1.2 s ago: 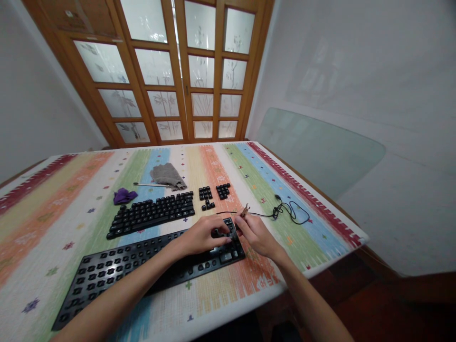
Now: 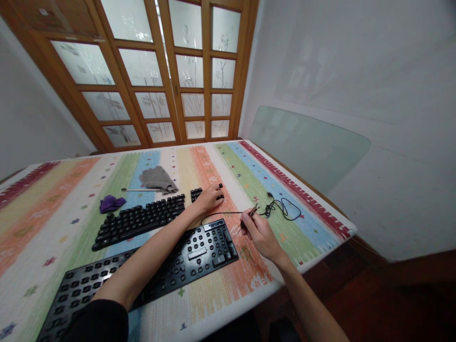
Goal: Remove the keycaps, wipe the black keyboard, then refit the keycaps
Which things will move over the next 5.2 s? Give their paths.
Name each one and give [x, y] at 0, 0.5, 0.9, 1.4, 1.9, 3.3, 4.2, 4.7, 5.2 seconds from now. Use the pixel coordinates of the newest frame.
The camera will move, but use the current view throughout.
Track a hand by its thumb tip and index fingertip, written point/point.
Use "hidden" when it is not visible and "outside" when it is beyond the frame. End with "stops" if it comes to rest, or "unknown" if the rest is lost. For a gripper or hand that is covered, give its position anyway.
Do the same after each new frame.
metal keycap puller: [251, 213] [251, 214] [250, 215] [249, 215] [248, 216] [244, 227] stops
left hand: [223, 199]/[223, 200] [221, 198]/[222, 197] [212, 201]/[213, 196] [213, 200]/[209, 199] [215, 201]/[209, 199] [205, 195]/[204, 198] [202, 199]/[203, 200] [201, 198]/[203, 200] [188, 201]/[188, 202]
right hand: [243, 214]/[242, 225] [244, 216]/[242, 225] [242, 217]/[241, 228] [241, 218]/[241, 228] [240, 218]/[241, 230] [236, 229]/[235, 239] stops

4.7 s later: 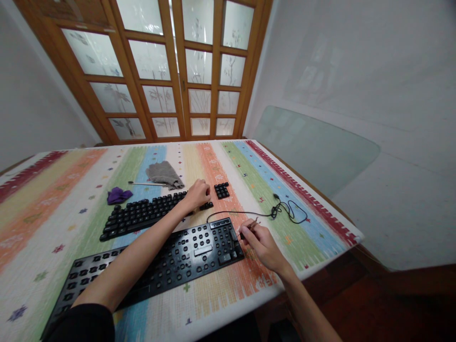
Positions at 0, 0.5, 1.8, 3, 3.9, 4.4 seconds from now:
metal keycap puller: [251, 226] [251, 229] [253, 240] [243, 221] [254, 214] [258, 217]
small black keycap: hidden hidden [234, 256] [233, 241] [230, 207] [227, 199]
left hand: [207, 195]/[208, 197] [195, 198]/[195, 198] [219, 266]/[223, 258] [237, 262]/[236, 239] [231, 211]/[232, 210] [227, 205]/[225, 209]
right hand: [242, 228]/[241, 238] [242, 231]/[241, 241] [246, 243]/[243, 247] [237, 225]/[236, 237] [248, 215]/[247, 226] [252, 217]/[250, 227]

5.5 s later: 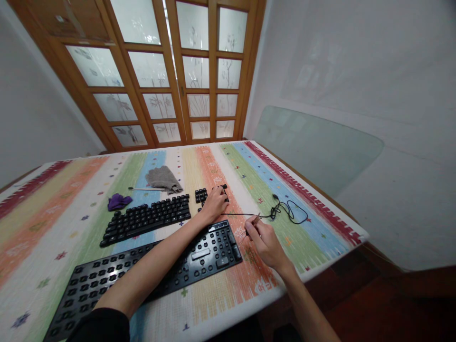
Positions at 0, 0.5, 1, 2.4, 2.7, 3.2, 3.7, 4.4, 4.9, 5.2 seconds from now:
metal keycap puller: [255, 220] [260, 220] [240, 239] hidden hidden [238, 232] [242, 209] [241, 205] [238, 202] [237, 201]
wide black keycap: [223, 261] [223, 261] [223, 261] [223, 261] [222, 259] [225, 216] [226, 206] [229, 206] [222, 203] [221, 203]
left hand: [228, 203]/[227, 204] [221, 208]/[222, 208] [223, 271]/[222, 259] [224, 264]/[221, 265] [222, 261]/[220, 262] [222, 219]/[224, 220] [222, 210]/[222, 211] [228, 210]/[226, 213] unknown
right hand: [246, 224]/[247, 234] [254, 220]/[253, 230] [238, 241]/[239, 250] [228, 264]/[228, 260] [229, 259]/[229, 258] [233, 236]/[230, 227] [238, 211]/[236, 211] [235, 207]/[232, 205] [224, 208]/[223, 200] [224, 206]/[222, 200]

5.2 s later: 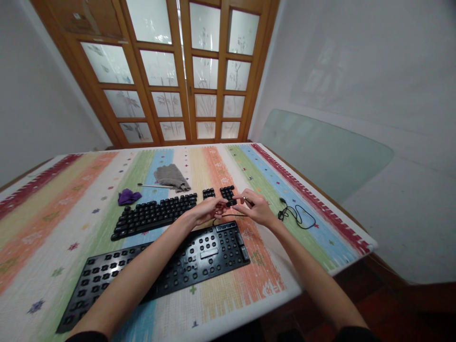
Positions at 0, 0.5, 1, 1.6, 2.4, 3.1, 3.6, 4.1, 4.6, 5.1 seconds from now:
metal keycap puller: [247, 202] [245, 202] [245, 204] [245, 205] [243, 203] [248, 200] [249, 200] [249, 231] [245, 247] [241, 249]
right hand: [234, 207]/[232, 200] [231, 205]/[233, 202] [229, 212]/[228, 199] [232, 207]/[230, 205] [236, 207]/[235, 205] [241, 203]/[240, 202] [242, 203]/[241, 203] [238, 237]/[249, 243] [243, 252]/[249, 255] [242, 252]/[246, 254]

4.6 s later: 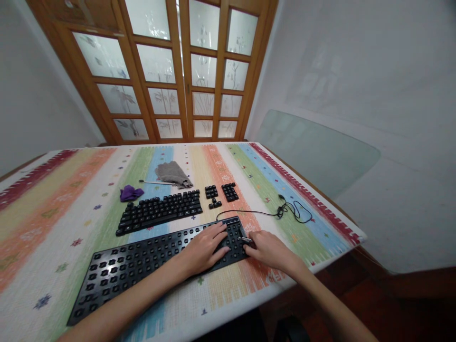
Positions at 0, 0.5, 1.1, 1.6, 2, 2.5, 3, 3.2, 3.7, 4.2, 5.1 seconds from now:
metal keycap puller: [247, 240] [244, 242] [244, 244] [246, 233] [242, 228] [239, 229] [248, 213] [250, 194] [246, 186] [246, 185] [242, 183]
long black plus keycap: [243, 233] [243, 233] [243, 233] [243, 233] [243, 232] [241, 232] [244, 217] [244, 200] [237, 191] [240, 190] [236, 189]
left hand: [227, 250]/[230, 237] [209, 263]/[212, 245] [205, 271]/[207, 249] stops
right hand: [246, 245]/[251, 248] [245, 245]/[249, 248] [245, 247]/[247, 246] [245, 236]/[250, 244] [242, 233]/[247, 237] [240, 234]/[241, 235] [243, 216]/[250, 224] [243, 201]/[253, 209] [237, 192]/[247, 197] [240, 190]/[242, 194] [238, 189]/[238, 194]

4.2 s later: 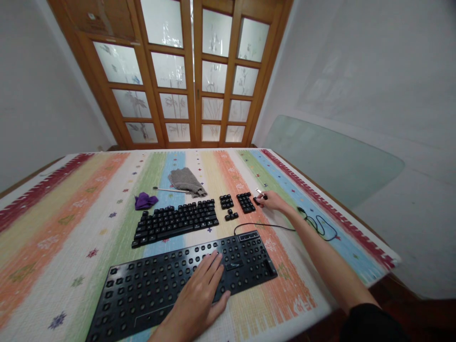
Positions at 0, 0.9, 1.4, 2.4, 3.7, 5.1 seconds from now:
metal keycap puller: [262, 195] [258, 193] [265, 196] [267, 257] [262, 261] [262, 260]
right hand: [256, 200]/[258, 204] [254, 199]/[253, 204] [260, 200]/[259, 205] [269, 264]/[273, 267] [265, 264]/[268, 266] [265, 264]/[267, 263]

